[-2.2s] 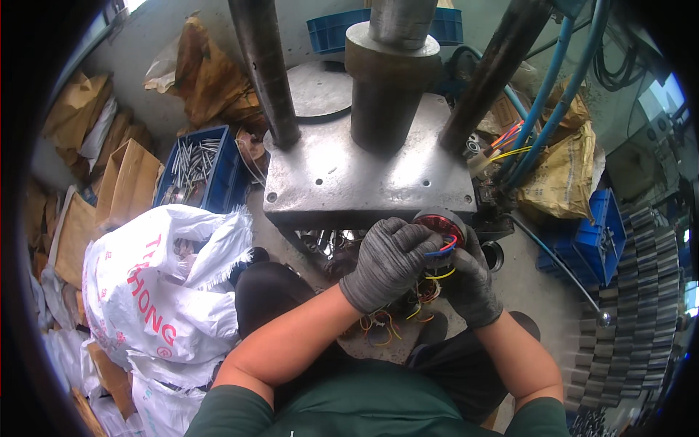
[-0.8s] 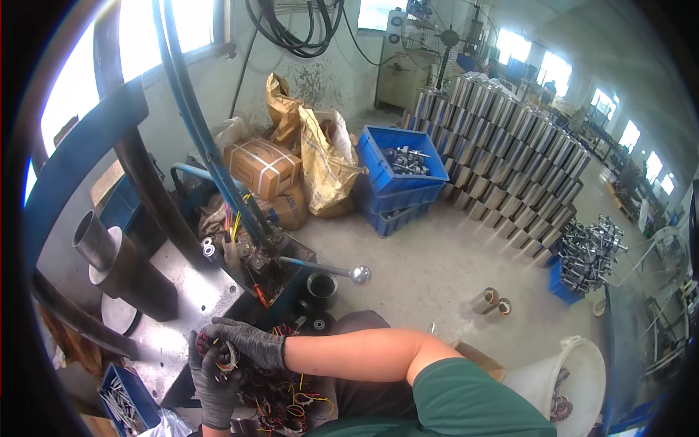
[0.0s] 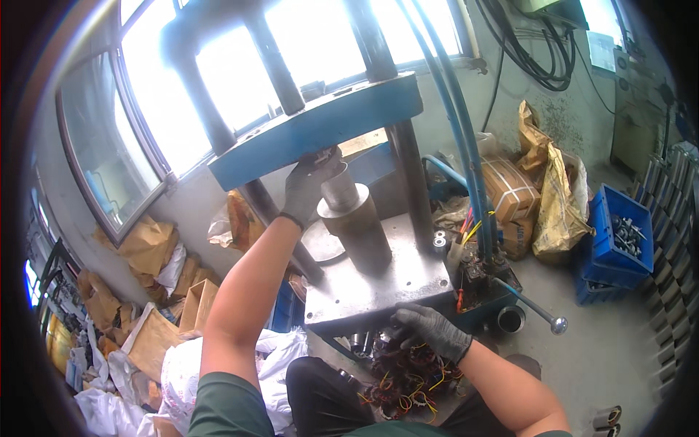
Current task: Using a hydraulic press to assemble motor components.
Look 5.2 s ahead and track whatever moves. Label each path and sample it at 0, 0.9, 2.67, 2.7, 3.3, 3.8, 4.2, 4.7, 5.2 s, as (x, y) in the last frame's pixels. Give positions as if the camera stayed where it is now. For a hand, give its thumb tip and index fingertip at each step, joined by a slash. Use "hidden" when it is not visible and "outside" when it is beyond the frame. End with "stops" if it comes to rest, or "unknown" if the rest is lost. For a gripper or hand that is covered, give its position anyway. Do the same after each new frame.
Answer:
shiny steel motor housing tube: hidden hidden hidden hidden (366, 297) (395, 302) (377, 302) (389, 301) (364, 297)
left hand: (334, 164)/(330, 153) (333, 175)/(332, 169) (323, 364)/(318, 367) (319, 363)/(314, 367) (326, 292)/(337, 289) (386, 307)/(393, 290) (357, 296)/(390, 292) (369, 300)/(392, 290) (341, 298)/(371, 286)
right hand: (397, 313)/(390, 311) (385, 360)/(386, 347) (445, 350)/(439, 334) (442, 351)/(436, 336) (386, 333)/(379, 307) (419, 311)/(405, 305) (396, 323)/(419, 288) (394, 330)/(410, 290) (548, 327)/(554, 306)

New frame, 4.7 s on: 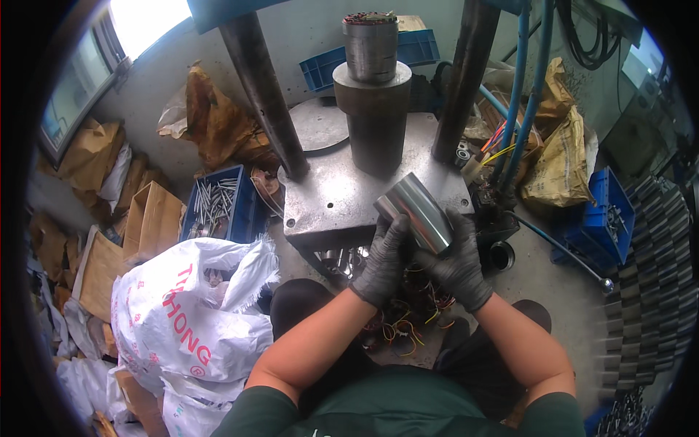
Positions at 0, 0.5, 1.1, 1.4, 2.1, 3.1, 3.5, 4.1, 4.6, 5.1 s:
shiny steel motor housing tube: (415, 215) (389, 206) (361, 199) (367, 194) (402, 17) outside outside (361, 1) stops
blue press lever with ball knob: (559, 247) (560, 246) (551, 193) (548, 197) (549, 191) (543, 195) (544, 198) (539, 244) (534, 261) (536, 262)
left hand: (399, 212)/(414, 200) (361, 205)/(391, 191) (332, 195)/(370, 187) (359, 201)/(372, 190) (422, 53)/outside outside (374, 3)/outside (391, 44)/(356, 28) stops
right hand: (414, 253)/(443, 205) (598, 287)/(614, 270) (612, 155)/(614, 148) (609, 151)/(610, 142) (617, 129)/(626, 124) (603, 137)/(601, 128) (591, 143)/(588, 148) (566, 299)/(560, 291) (541, 324)/(551, 324) (546, 321)/(555, 322)

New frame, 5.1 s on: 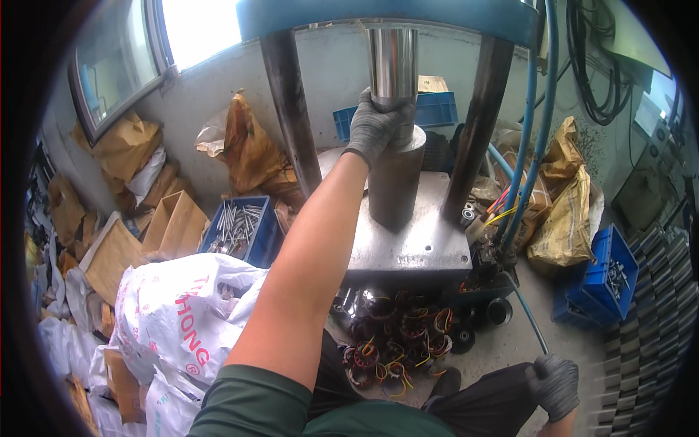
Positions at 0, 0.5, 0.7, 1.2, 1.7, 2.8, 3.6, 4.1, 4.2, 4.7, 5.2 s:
shiny steel motor housing tube: (393, 63) (393, 63) (394, 66) (395, 69) (395, 70) (395, 84) (397, 99) stops
blue press lever with ball knob: (529, 317) (529, 315) (529, 314) (552, 262) (530, 315) (531, 316) (530, 315) stops
left hand: (412, 108)/(384, 90) (413, 109)/(381, 87) (412, 108)/(381, 87) (414, 110)/(389, 91) (418, 111)/(390, 86) (404, 106)/(384, 93) (409, 108)/(384, 96) (408, 109)/(385, 100) stops
right hand: (529, 371)/(538, 373) (532, 368)/(542, 371) (536, 366)/(541, 367) (596, 221)/(595, 208) (537, 371)/(538, 368) (537, 375)/(539, 368) (540, 375)/(538, 365) (547, 365)/(543, 351) stops

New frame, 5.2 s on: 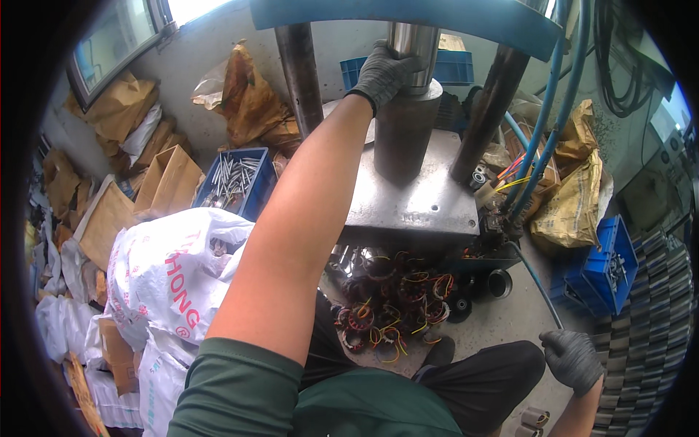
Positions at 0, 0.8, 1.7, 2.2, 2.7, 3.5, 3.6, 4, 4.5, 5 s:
wound motor stator with coloured wires: hidden hidden hidden hidden hidden hidden hidden hidden (507, 301) (504, 382)
shiny steel motor housing tube: (415, 54) (414, 54) (411, 59) (361, 146) (365, 172) (338, 157) (352, 160) (413, 182) (501, 302) (499, 383)
short dull steel sleeve: hidden hidden hidden hidden hidden (425, 75) (426, 71) (412, 67) stops
blue press lever with ball knob: (540, 288) (545, 278) (567, 220) hidden hidden hidden hidden hidden (560, 287) (560, 287)
left hand: (427, 63)/(399, 54) (427, 63)/(401, 54) (424, 74)/(405, 56) (364, 158)/(365, 136) (364, 177)/(373, 160) (341, 163)/(349, 150) (357, 167)/(358, 154) (406, 183)/(415, 168) (423, 272)/(437, 245) (375, 308)/(387, 299)
right hand: (552, 350)/(545, 338) (574, 323)/(569, 307) (595, 147)/(604, 149) (597, 251)/(606, 232) (399, 225)/(411, 164) (415, 98)/(439, 72) (414, 92)/(434, 72) (438, 163)/(435, 174) (516, 313)/(510, 307) (497, 384)/(492, 383)

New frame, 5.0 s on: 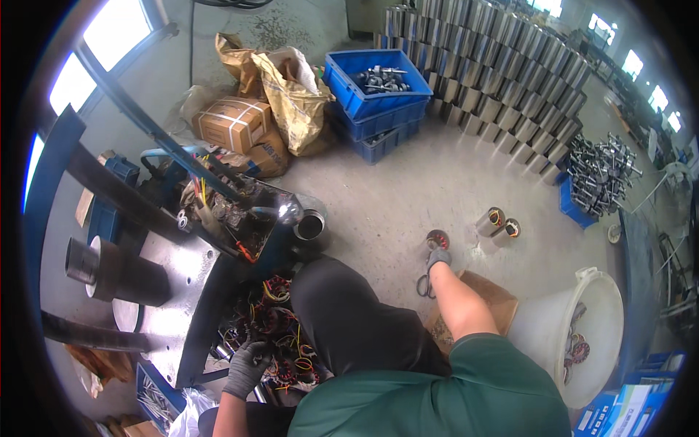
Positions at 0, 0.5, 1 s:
wound motor stator with coloured wires: (437, 239) (470, 224) (476, 212)
shiny steel motor housing tube: (435, 245) (466, 228) (472, 217)
left hand: (268, 360)/(263, 347) (256, 372)/(252, 361) (260, 373)/(253, 360)
right hand: (434, 247)/(431, 252) (468, 229)/(467, 229) (452, 233)/(455, 231)

